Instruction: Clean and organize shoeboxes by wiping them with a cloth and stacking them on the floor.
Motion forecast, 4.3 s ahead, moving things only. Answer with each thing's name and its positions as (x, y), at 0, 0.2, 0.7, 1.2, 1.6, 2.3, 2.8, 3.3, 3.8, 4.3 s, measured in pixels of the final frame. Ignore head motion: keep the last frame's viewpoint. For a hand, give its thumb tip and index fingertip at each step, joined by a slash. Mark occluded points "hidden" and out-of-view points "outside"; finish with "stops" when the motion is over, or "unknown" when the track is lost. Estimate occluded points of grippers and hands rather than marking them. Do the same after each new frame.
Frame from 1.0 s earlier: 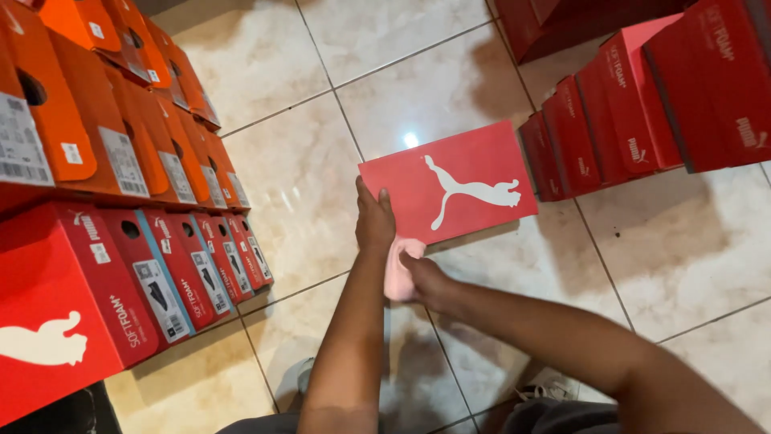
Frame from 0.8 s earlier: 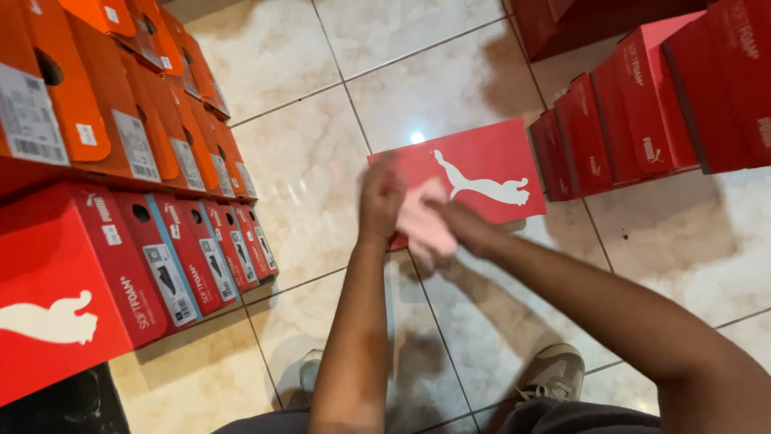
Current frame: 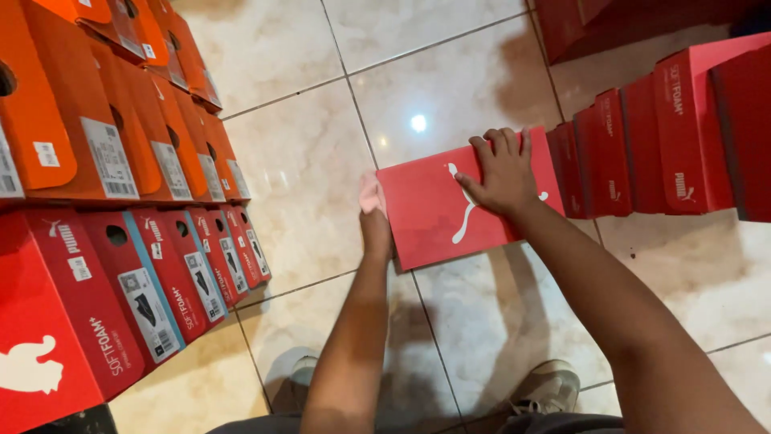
red Puma shoebox: (467, 199) (474, 199) (486, 192) (502, 238) (499, 242) (504, 246) (509, 243) (460, 183) (460, 186) (417, 266)
pink cloth: (371, 193) (383, 223) (352, 191) (489, 306) (574, 292) (595, 298) (485, 240) (316, 198) (387, 259) (259, 425)
left hand: (378, 181)/(377, 168) (387, 199)/(382, 186) (345, 177)/(357, 167) (490, 296)/(509, 283) (556, 303)/(577, 287) (569, 300)/(598, 286) (475, 253)/(476, 226) (300, 183)/(302, 168) (401, 195)/(382, 194) (287, 335)/(258, 284)
right hand: (456, 178)/(473, 141) (459, 172)/(478, 138) (499, 194)/(503, 145) (544, 335)/(557, 322) (551, 355)/(557, 349) (568, 349)/(569, 348) (562, 340)/(569, 335) (500, 140)/(511, 95) (503, 161)/(512, 160) (514, 261)/(520, 229)

